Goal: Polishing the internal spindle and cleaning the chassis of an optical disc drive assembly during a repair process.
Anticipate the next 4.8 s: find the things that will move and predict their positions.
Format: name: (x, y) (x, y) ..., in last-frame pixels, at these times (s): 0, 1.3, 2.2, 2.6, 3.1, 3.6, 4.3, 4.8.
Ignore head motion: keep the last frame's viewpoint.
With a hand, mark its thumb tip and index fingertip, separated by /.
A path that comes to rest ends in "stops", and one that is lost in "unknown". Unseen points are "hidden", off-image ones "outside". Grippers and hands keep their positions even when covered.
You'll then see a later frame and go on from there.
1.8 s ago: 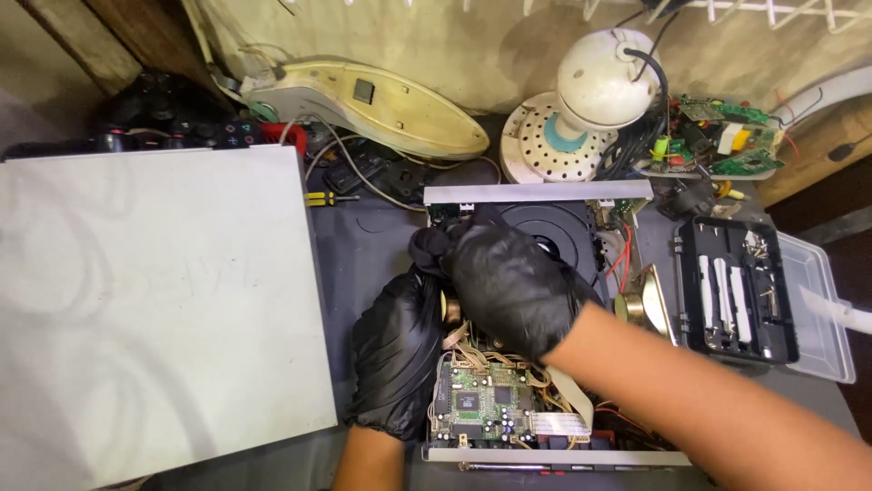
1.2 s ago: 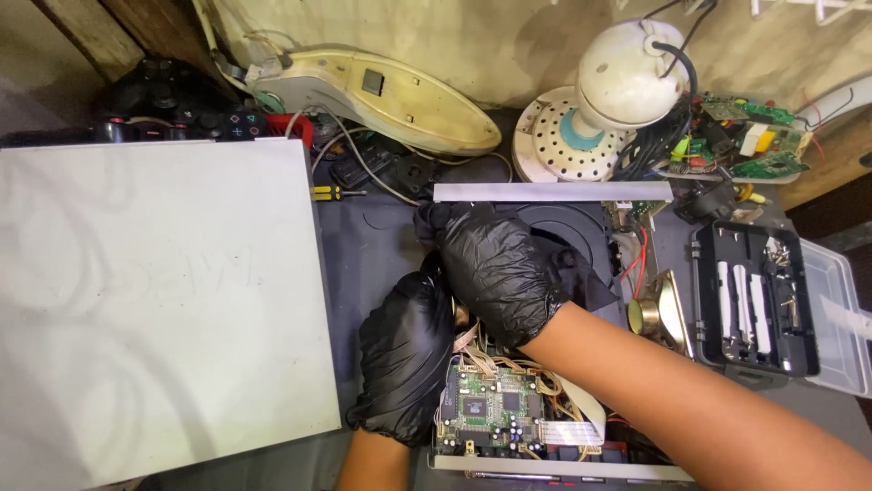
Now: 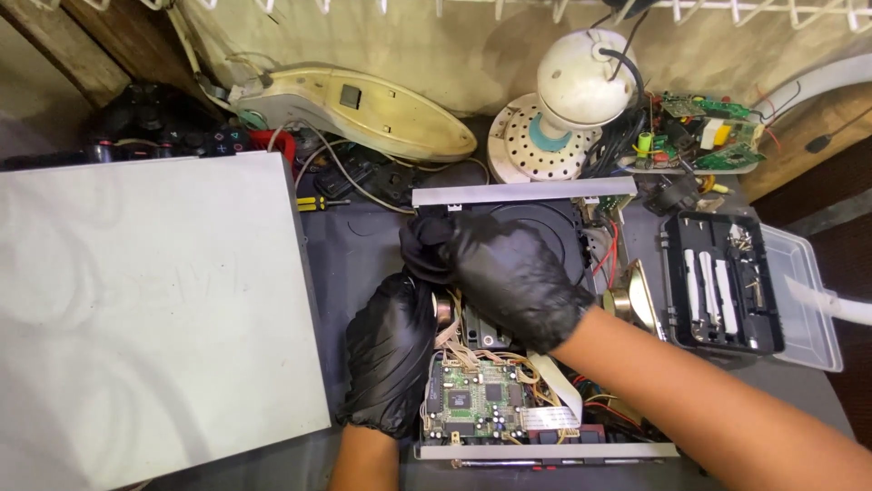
black cleaning cloth: (426, 247) (411, 241) (403, 245) (507, 225) (668, 225) (673, 214) (649, 270) (569, 275)
left hand: (432, 299)/(434, 296) (430, 298)/(426, 289) (421, 297)/(414, 303) (430, 272)/(442, 292) (441, 270)/(437, 257) (435, 275)/(426, 257) (540, 276)/(596, 239) (520, 243)/(550, 225)
right hand: (444, 259)/(454, 240) (439, 243)/(438, 240) (450, 263)/(426, 262) (537, 250)/(524, 220) (648, 254)/(654, 254) (660, 241)/(662, 202) (648, 304)/(627, 263) (581, 335)/(586, 282)

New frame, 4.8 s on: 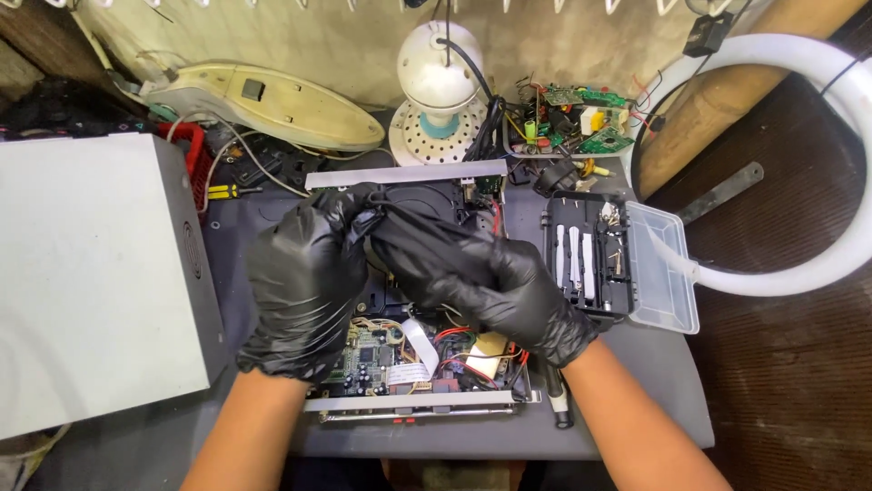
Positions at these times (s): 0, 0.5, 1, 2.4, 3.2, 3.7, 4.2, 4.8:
black cleaning cloth: (414, 243) (464, 228) (528, 208) (500, 190) (501, 187) (496, 187) stops
left hand: (363, 214)/(384, 196) (450, 278)/(463, 268) (408, 275)/(414, 270) (354, 212)/(349, 193) (349, 233)/(346, 200) (345, 228)/(350, 202) stops
right hand: (433, 299)/(440, 252) (442, 275)/(453, 208) (523, 211)/(541, 174) (480, 200)/(488, 204) (488, 212)/(481, 183) (491, 206)/(484, 192) (490, 210)/(481, 194) (492, 210)/(475, 182)

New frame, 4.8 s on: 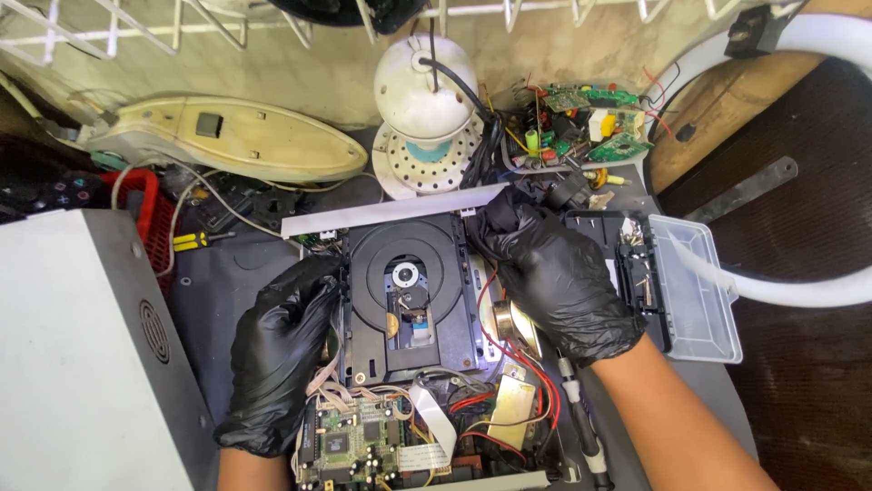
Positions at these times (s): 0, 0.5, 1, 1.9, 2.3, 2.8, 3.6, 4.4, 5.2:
right hand: (498, 251)/(475, 222) (503, 248)/(477, 220) (502, 250)/(469, 220) (501, 256)/(478, 238) (499, 252)/(486, 239) (509, 252)/(482, 235) (507, 261)/(480, 232) stops

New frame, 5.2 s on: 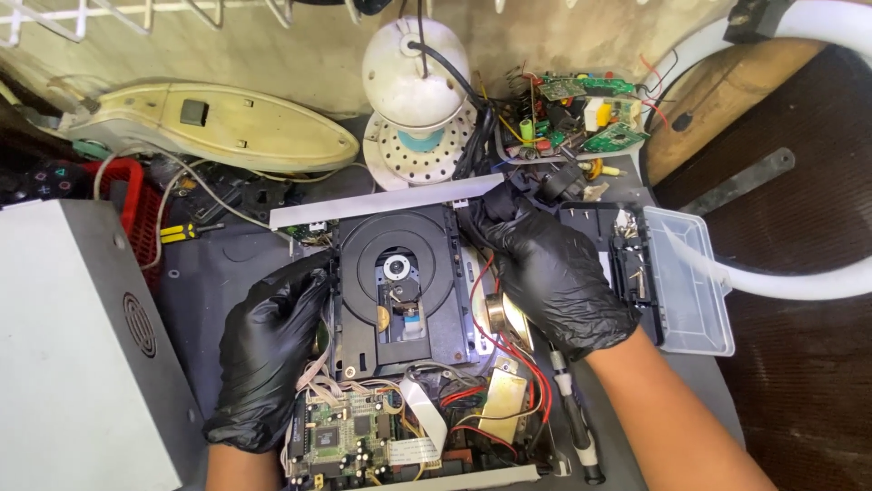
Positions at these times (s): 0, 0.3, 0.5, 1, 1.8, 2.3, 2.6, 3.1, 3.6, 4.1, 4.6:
black cleaning cloth: (496, 209) (498, 208) (493, 215) (498, 212) (483, 220) (482, 203) (481, 200) (476, 199) (489, 203) (487, 209) (495, 207)
left hand: (316, 285)/(318, 260) (315, 284)/(318, 261) (317, 285)/(323, 263) (316, 287)/(316, 266) (339, 281)/(324, 266) (323, 281)/(324, 261) (329, 278)/(318, 273) (319, 290)/(321, 266) (340, 291)/(321, 264) (320, 287)/(322, 262) (318, 288)/(319, 261)
right hand: (498, 252)/(466, 221) (506, 253)/(477, 227) (510, 253)/(465, 220) (502, 252)/(465, 227) (495, 255)/(452, 227) (490, 240)/(461, 204) (479, 213)/(492, 207) (485, 229)/(483, 203) (484, 247)/(490, 220) (488, 260)/(456, 241) (504, 254)/(463, 248)

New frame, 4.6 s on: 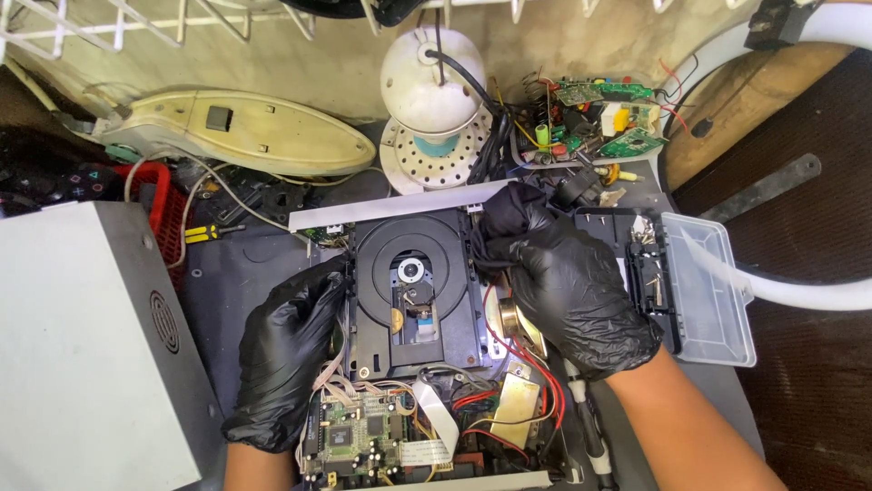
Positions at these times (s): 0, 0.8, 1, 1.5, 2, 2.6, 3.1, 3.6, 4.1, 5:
black cleaning cloth: (507, 214) (521, 216) (504, 222) (487, 212) (490, 210) (488, 216) (486, 218) (489, 220) (495, 222) (475, 273)
right hand: (515, 260)/(474, 254) (539, 230)/(516, 196) (520, 248)/(496, 216) (493, 248)/(492, 224) (494, 247)/(500, 212) (477, 247)/(488, 231) (473, 254)/(470, 223) (475, 255)/(491, 238) (492, 267)/(484, 231) (501, 329)/(511, 327)

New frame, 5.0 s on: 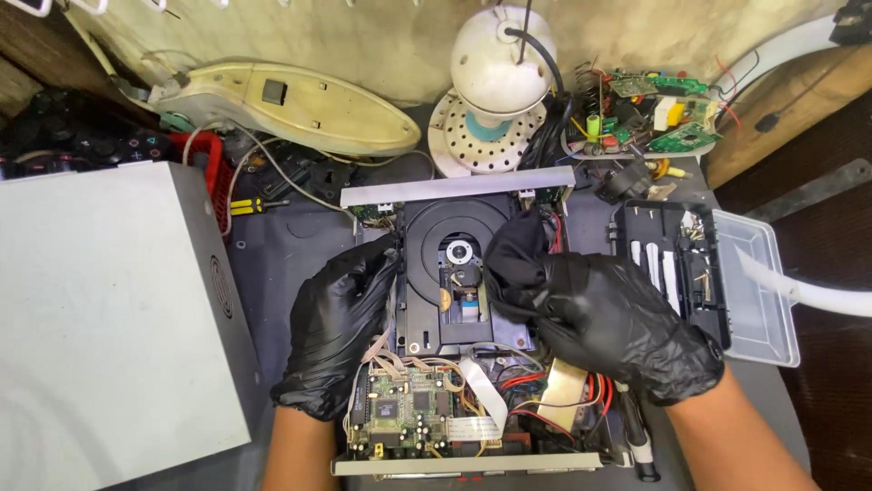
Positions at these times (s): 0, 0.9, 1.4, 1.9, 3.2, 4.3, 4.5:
black cleaning cloth: (516, 259) (500, 275) (492, 290) (495, 309) (458, 303) (520, 265) (515, 296)
left hand: (385, 253)/(383, 244) (380, 267)/(375, 261) (425, 342)/(393, 251) (418, 316)/(431, 301) (425, 331)/(423, 312) (416, 292)/(404, 266) (420, 294)/(412, 267)
right hand: (541, 315)/(550, 314) (526, 332)/(521, 331) (536, 340)/(502, 286) (512, 368)/(481, 312) (460, 365)/(433, 333) (537, 304)/(549, 298) (540, 341)/(536, 330)

